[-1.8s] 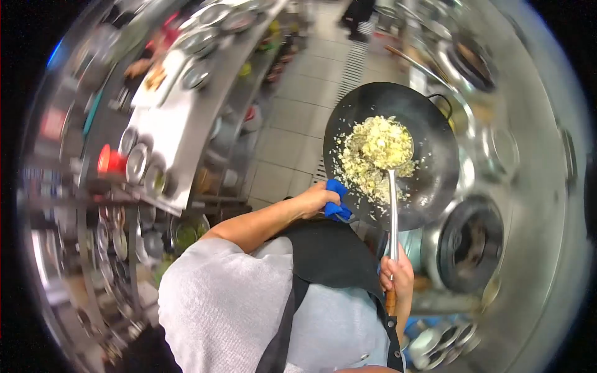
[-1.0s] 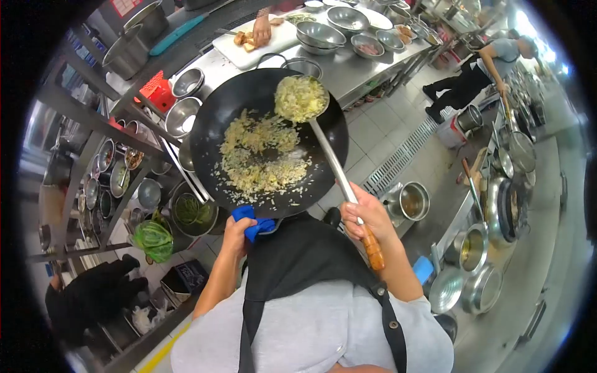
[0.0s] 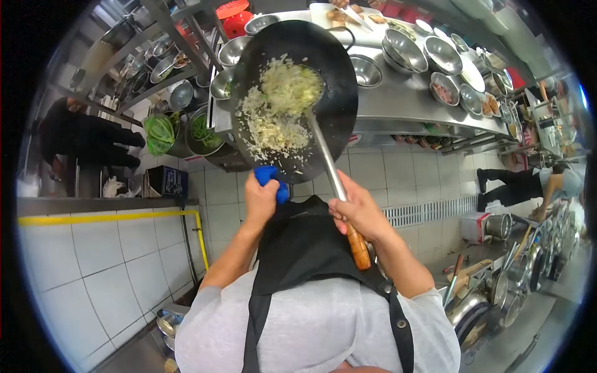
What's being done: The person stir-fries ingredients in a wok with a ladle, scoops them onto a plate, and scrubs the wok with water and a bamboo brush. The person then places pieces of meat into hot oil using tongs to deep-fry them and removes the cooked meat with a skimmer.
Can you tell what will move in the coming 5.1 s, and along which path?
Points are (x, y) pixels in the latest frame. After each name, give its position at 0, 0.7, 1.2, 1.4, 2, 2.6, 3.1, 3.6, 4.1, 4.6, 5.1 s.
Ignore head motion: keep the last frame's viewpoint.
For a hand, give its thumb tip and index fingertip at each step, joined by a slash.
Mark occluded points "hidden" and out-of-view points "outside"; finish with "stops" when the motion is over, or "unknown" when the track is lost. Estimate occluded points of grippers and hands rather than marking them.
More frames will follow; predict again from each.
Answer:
black wok: (294, 101) (277, 107) (279, 123) (272, 131) (280, 135) (265, 137) (259, 131) (254, 135) (261, 139) (267, 142) (246, 137)
steel ladle with wooden handle: (326, 159) (344, 131) (331, 146) (329, 151) (345, 159) (349, 117) (317, 54) (317, 71) (354, 106) (302, 141) (288, 145)
dark blue cloth: (272, 183) (267, 189) (305, 208) (308, 215) (293, 221) (305, 212) (306, 199) (298, 199) (298, 209) (308, 208) (289, 197)
empty steel bowl: (366, 71) (366, 71) (363, 69) (382, 79) (406, 128) stops
left hand: (272, 181)/(270, 173) (264, 186)/(261, 180) (301, 207)/(290, 196) (303, 213)/(293, 205) (287, 218)/(283, 212) (300, 212)/(290, 205) (302, 199)/(294, 195) (293, 198)/(285, 196) (296, 208)/(288, 204) (306, 208)/(300, 204) (287, 197)/(280, 193)
right hand: (327, 203)/(324, 169) (356, 174)/(344, 146) (365, 94)/(367, 83) (386, 101)/(388, 92) (363, 175)/(352, 179) (392, 143)/(374, 138) (337, 71)/(336, 74) (335, 93)/(329, 79) (371, 136)/(369, 113) (343, 161)/(327, 140) (347, 158)/(331, 145)

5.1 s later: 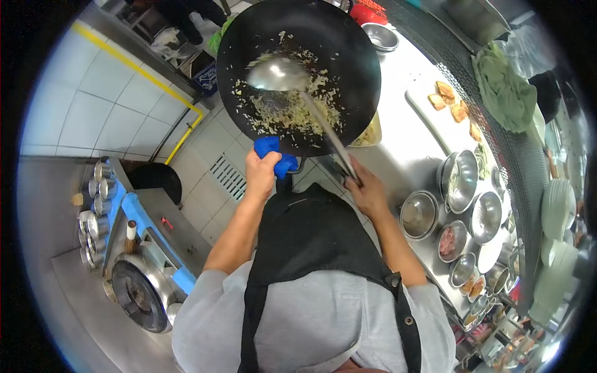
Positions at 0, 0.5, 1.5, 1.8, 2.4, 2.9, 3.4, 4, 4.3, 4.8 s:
black wok: (298, 78) (290, 64) (294, 62) (294, 60) (296, 61) (298, 60) (301, 58) (302, 57) (306, 56) (308, 55)
steel ladle with wooden handle: (322, 123) (340, 106) (373, 158) (381, 159) (367, 157) (354, 113) (336, 96) (363, 144) (359, 147) (359, 117)
dark blue cloth: (276, 156) (268, 141) (282, 138) (284, 133) (285, 131) (284, 131) (287, 127) (286, 123) (287, 123) (292, 123)
left hand: (274, 154)/(274, 146) (268, 140)/(267, 131) (282, 135)/(279, 127) (284, 131)/(280, 121) (285, 129)/(281, 121) (284, 127)/(281, 119) (286, 123)/(282, 113) (285, 120)/(281, 111) (287, 118)/(283, 110) (292, 119)/(288, 110)
right hand: (352, 185)/(352, 160) (356, 168)/(361, 143) (379, 212)/(387, 193) (383, 213)/(392, 193) (374, 202)/(377, 181) (364, 163)/(370, 141) (352, 158)/(357, 132) (376, 200)/(380, 178) (381, 199)/(382, 177) (375, 168)/(377, 145)

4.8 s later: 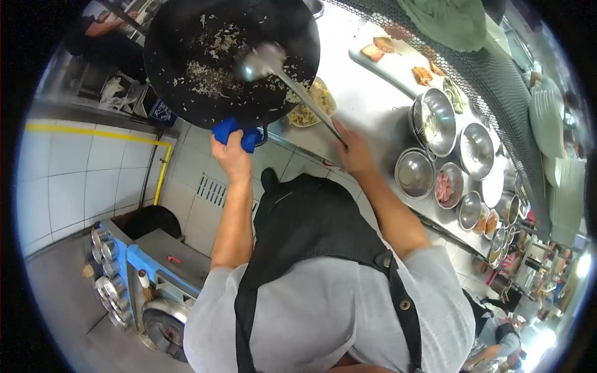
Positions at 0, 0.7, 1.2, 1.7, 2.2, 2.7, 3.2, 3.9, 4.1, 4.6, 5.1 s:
black wok: (232, 56) (209, 82) (157, 150) (112, 210) (122, 277) (136, 292) stops
steel ladle with wooden handle: (306, 99) (287, 126) (212, 194) (129, 189) (61, 197) (76, 282) (87, 301) (217, 357) (210, 354) (121, 273) (123, 232)
dark blue cloth: (237, 133) (212, 163) (173, 231) (158, 247) (141, 239) (161, 229) (206, 238) (211, 228) stops
white square dish: (312, 104) (312, 104) (298, 104) (288, 45) (288, 45) (288, 45) (288, 45) hidden hidden hidden hidden
left hand: (235, 130)/(229, 123) (208, 161)/(199, 152) (163, 234)/(159, 228) (143, 263)/(139, 262) (134, 245)/(136, 249) (152, 237)/(156, 238) (197, 231)/(210, 246) (295, 158)/(301, 160) (290, 167)/(296, 166) (186, 173)/(186, 188) (176, 167)/(180, 174)
right hand: (339, 145)/(333, 122) (324, 184)/(314, 169) (304, 121)/(298, 123) (152, 174)/(153, 178) (86, 142)/(75, 163) (66, 266)/(67, 272) (78, 284)/(78, 288) (212, 338)/(210, 337) (206, 347)/(201, 343) (123, 241)/(130, 251) (121, 173)/(114, 190)

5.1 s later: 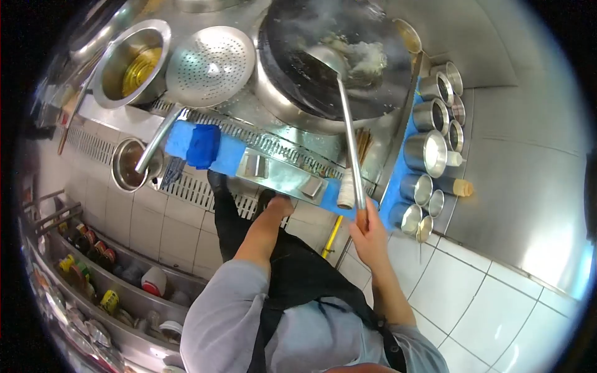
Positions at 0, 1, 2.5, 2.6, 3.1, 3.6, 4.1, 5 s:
steel ladle with wooden handle: (349, 131) outside (295, 92) (289, 95) (276, 81) (282, 76) (315, 70) (364, 178)
bamboo wok brush: (354, 170) (354, 170) (430, 71) (350, 49) (346, 34) (403, 22) (437, 59) (482, 165)
left hand: (287, 211)/(284, 201) (154, 176)/(151, 170) (253, 118)/(276, 123) (247, 114)/(273, 121) (212, 86)/(232, 95) (217, 111)/(228, 97) (239, 125)/(245, 99) (340, 225)/(340, 210)
right hand: (352, 220)/(365, 193) outside (401, 128)/(431, 103) (367, 90)/(377, 60) (350, 64)/(358, 48) (392, 47)/(409, 47) (421, 90)/(447, 94) (460, 203)/(469, 181)

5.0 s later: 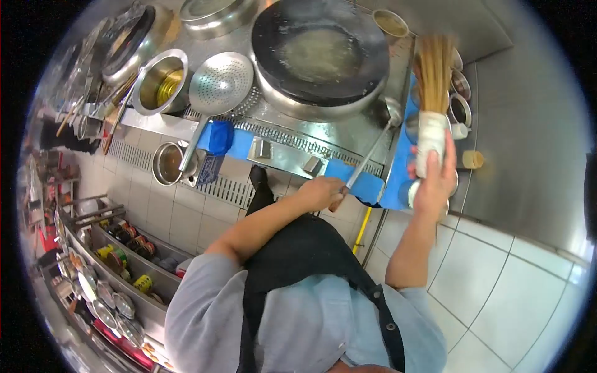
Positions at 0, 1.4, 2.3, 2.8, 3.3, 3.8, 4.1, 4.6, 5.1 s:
steel ladle with wooden handle: (368, 157) (351, 149) stops
dark blue cloth: (220, 137) (259, 118) (281, 112) (233, 133) (228, 133) (234, 136) (236, 131) (231, 126) (228, 124)
bamboo wok brush: (434, 104) (332, 61) (317, 67) (295, 34) (322, 61) (294, 71) (322, 32) (291, 52) (299, 42)
left hand: (335, 194)/(336, 181) (246, 95)/(261, 101) (270, 95)/(280, 99) (225, 126)/(234, 124) (223, 127)/(231, 125) (233, 125)/(236, 124) (234, 120)/(239, 117) (228, 113)/(234, 111) (224, 115)/(232, 112)
right hand: (423, 149)/(437, 130) (345, 77)/(346, 61) (329, 84)/(326, 66) (299, 52)/(300, 39) (335, 75)/(332, 58) (311, 87)/(312, 69) (326, 50)/(331, 39) (302, 69)/(305, 53) (311, 63)/(308, 48)

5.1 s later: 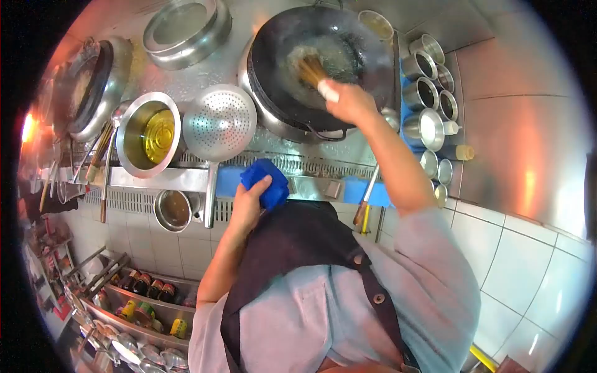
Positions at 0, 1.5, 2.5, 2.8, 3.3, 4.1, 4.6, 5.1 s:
black wok: (323, 68) (335, 84) (376, 88) (332, 77) (326, 69) (305, 48) stops
steel ladle with wooden handle: (375, 175) (376, 169) (374, 137) (371, 202) (383, 167) (385, 156) hidden hidden
dark blue cloth: (266, 183) (292, 141) (293, 108) (254, 119) (273, 130) (303, 161) hidden hidden
bamboo wok brush: (318, 78) (357, 171) (357, 171) (357, 171) (357, 171) (357, 171) hidden hidden
left hand: (265, 179)/(266, 170) (318, 147)/(318, 146) (357, 149)/(350, 128) (305, 135)/(293, 131) (304, 136)/(302, 142) (271, 315)/(272, 321) (206, 331)/(204, 328) (170, 364)/(170, 364)
right hand: (338, 106)/(330, 86) (363, 209)/(369, 204) (372, 209)/(376, 196) (392, 259)/(394, 250) (384, 224)/(391, 209) (318, 187)/(312, 191) (228, 261)/(224, 253) (199, 254)/(200, 250)

